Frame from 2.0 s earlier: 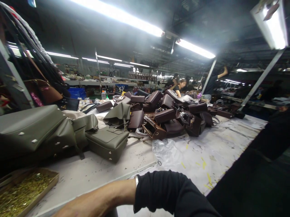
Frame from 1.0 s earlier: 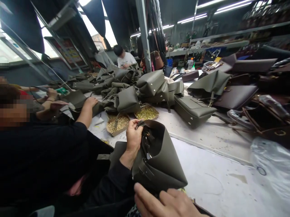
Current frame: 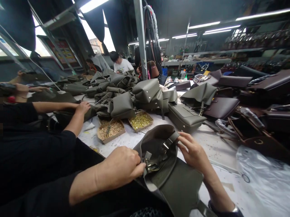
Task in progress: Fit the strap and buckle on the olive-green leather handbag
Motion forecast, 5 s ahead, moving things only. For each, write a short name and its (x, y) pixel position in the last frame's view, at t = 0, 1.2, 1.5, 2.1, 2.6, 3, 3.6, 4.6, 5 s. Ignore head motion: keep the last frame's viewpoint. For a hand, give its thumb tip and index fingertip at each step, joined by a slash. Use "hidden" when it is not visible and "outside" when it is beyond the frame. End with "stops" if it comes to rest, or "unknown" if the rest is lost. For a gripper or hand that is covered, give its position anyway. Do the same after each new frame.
olive-green leather handbag with buckle strap: (162, 166) (156, 159) (157, 169) (160, 172) (165, 165) (162, 164) (162, 167) (165, 170) (166, 171)
small gold rivet post: hidden hidden hidden hidden hidden hidden (176, 139) (169, 140) (171, 142)
left hand: (141, 163)/(131, 169) (163, 143)/(166, 143) (159, 144)/(166, 144) (159, 140)/(161, 141) (161, 142)/(160, 141) (162, 141)/(163, 143) (163, 140)/(163, 146) (165, 142)/(169, 146) (171, 152)/(172, 148)

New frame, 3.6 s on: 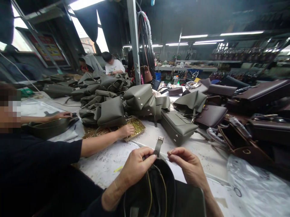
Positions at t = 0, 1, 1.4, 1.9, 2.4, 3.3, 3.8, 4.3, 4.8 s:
olive-green leather handbag with buckle strap: (154, 192) (157, 196) (158, 199) (149, 198) (144, 207) (136, 203) (138, 202) (143, 198) (144, 202)
small gold rivet post: (169, 154) (161, 157) (164, 159) (169, 172) hidden hidden hidden hidden hidden
left hand: (156, 156)/(155, 162) (157, 159)/(161, 164) (164, 172)/(165, 167) (144, 161)/(156, 157) (159, 170)/(162, 172) (152, 161)/(149, 162) (150, 162)/(151, 161) (159, 155)/(154, 160) (158, 158)/(149, 160)
right hand: (171, 155)/(172, 154) (163, 161)/(164, 159) (165, 162)/(166, 161) (169, 176)/(171, 174) (155, 202)/(152, 214) (155, 177)/(155, 185) (158, 174)/(155, 179) (159, 167)/(158, 170) (157, 169)/(156, 171)

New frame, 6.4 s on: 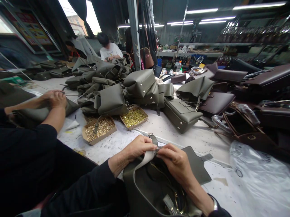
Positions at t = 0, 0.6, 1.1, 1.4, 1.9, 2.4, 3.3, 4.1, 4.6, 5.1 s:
olive-green leather handbag with buckle strap: (156, 186) (157, 184) (155, 184) (155, 185) (155, 185) (155, 180) (155, 176) (153, 177) (157, 177) (158, 173)
left hand: (159, 148)/(149, 151) (157, 148)/(149, 151) (156, 147)/(148, 150) (155, 147)/(148, 150) (147, 150)/(151, 146) (150, 149)/(146, 147) (154, 151)/(152, 147) (152, 149)/(151, 146) (155, 149)/(155, 146) (159, 148)/(155, 144)
right hand: (159, 154)/(157, 155) (160, 150)/(157, 153) (158, 151)/(161, 149) (155, 151)/(157, 148) (150, 145)/(151, 142) (150, 146)/(149, 143) (156, 146)/(157, 148) (155, 143)/(156, 144) (156, 144)/(159, 142) (161, 145)/(161, 143)

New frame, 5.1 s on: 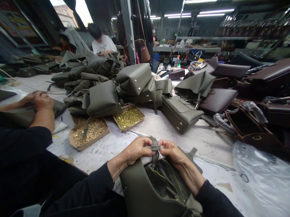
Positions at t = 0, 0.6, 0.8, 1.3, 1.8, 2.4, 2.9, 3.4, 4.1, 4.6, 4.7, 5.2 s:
olive-green leather handbag with buckle strap: (156, 186) (158, 187) (158, 189) (161, 194) (156, 195) (136, 196) (127, 200) (121, 168) (114, 169) (119, 186) (125, 193) (154, 202)
small gold rivet cap: hidden hidden hidden hidden hidden hidden hidden hidden hidden (102, 138) (112, 142) (151, 167)
left hand: (156, 155)/(152, 149) (161, 153)/(159, 150) (160, 153)/(156, 151) (158, 151)/(155, 148) (148, 157)/(154, 154) (129, 171)/(134, 166) (124, 177)/(131, 173) (142, 171)/(140, 166) (85, 125)/(85, 125) (125, 181)/(129, 173) (126, 181)/(130, 176) (149, 181)/(156, 179)
right hand: (159, 151)/(159, 147) (164, 151)/(162, 147) (163, 152)/(161, 148) (164, 151)/(160, 143) (159, 158)/(156, 149) (159, 157)/(157, 152) (148, 157)/(150, 156) (111, 132)/(111, 132) (98, 133)/(99, 136) (98, 140)/(104, 140) (109, 146)/(115, 144) (152, 165)/(154, 168)

